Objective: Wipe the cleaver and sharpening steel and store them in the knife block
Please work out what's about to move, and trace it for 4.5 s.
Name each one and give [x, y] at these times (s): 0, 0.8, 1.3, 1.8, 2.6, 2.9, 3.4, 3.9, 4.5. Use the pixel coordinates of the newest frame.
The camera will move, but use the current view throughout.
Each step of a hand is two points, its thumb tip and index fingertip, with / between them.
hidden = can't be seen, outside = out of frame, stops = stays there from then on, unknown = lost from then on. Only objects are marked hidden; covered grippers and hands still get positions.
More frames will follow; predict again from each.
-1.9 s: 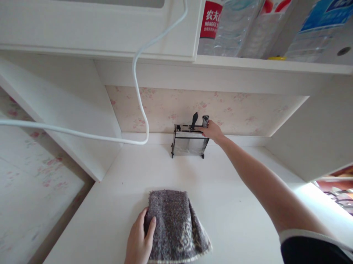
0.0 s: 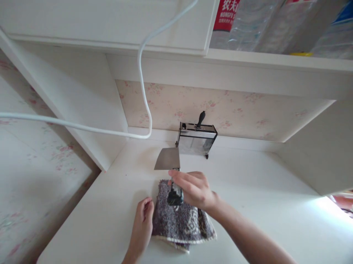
steel cleaver: [170, 167] [142, 195] stops
black-handled sharpening steel: [200, 122] [200, 122] [200, 122] [200, 122] [203, 113] [215, 100] [161, 151] [121, 207] [115, 210]
left hand: [151, 203]/[151, 201] [140, 225]/[141, 235] unknown
right hand: [180, 184]/[170, 181] [150, 220]/[139, 214] [203, 214]/[198, 206] [214, 209]/[209, 208] [213, 210]/[207, 209] [212, 210]/[205, 209] [210, 214]/[203, 213] [206, 213]/[201, 212] [205, 211]/[201, 211]

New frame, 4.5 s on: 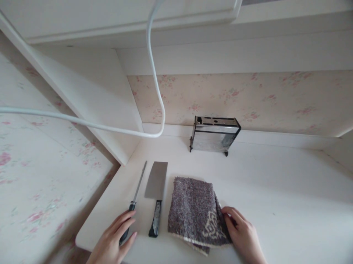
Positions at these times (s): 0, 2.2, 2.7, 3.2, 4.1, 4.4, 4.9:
black-framed metal knife block: [214, 136] [164, 129] [162, 130] [161, 130] [164, 130] stops
left hand: [131, 234]/[136, 220] [146, 125]/[148, 123] unknown
right hand: [226, 215]/[221, 213] [176, 127]/[177, 122] unknown

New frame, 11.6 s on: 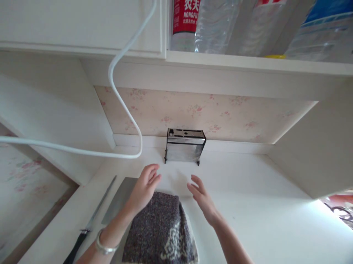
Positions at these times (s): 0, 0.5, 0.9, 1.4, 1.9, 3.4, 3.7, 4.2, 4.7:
grey-brown patterned towel: [160, 230] [160, 227] [190, 230] [235, 235] [226, 240] [187, 236] [201, 221] [238, 203] [193, 231]
steel cleaver: [118, 205] [118, 205] [118, 205] [118, 205] [116, 212] [182, 205] [184, 218] [183, 230] [173, 216]
left hand: [160, 175]/[158, 167] [145, 242]/[147, 223] unknown
right hand: [190, 183]/[192, 175] [176, 223]/[173, 210] [202, 232]/[203, 209] [244, 231]/[246, 222] [232, 235]/[233, 237] [176, 247]/[182, 223] [194, 220]/[196, 207] [239, 201]/[238, 192] [189, 234]/[185, 229]

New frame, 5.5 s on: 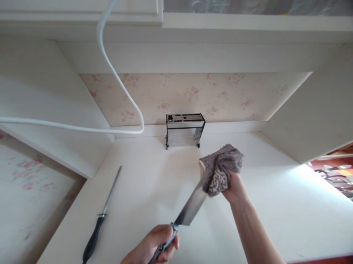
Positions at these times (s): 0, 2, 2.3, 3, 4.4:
grey-brown patterned towel: [222, 169] [236, 172] [215, 182] [214, 178] [209, 184]
steel cleaver: [190, 208] [186, 186] [186, 174] [196, 192] [195, 188]
left hand: [173, 226]/[177, 246] [163, 211]/[170, 203] [174, 204]/[181, 203] [184, 209]/[191, 221] [186, 221]/[192, 210]
right hand: [220, 165]/[219, 162] [236, 168]/[235, 167] [218, 186]/[211, 185] [208, 180]/[209, 173] [207, 172]/[205, 172]

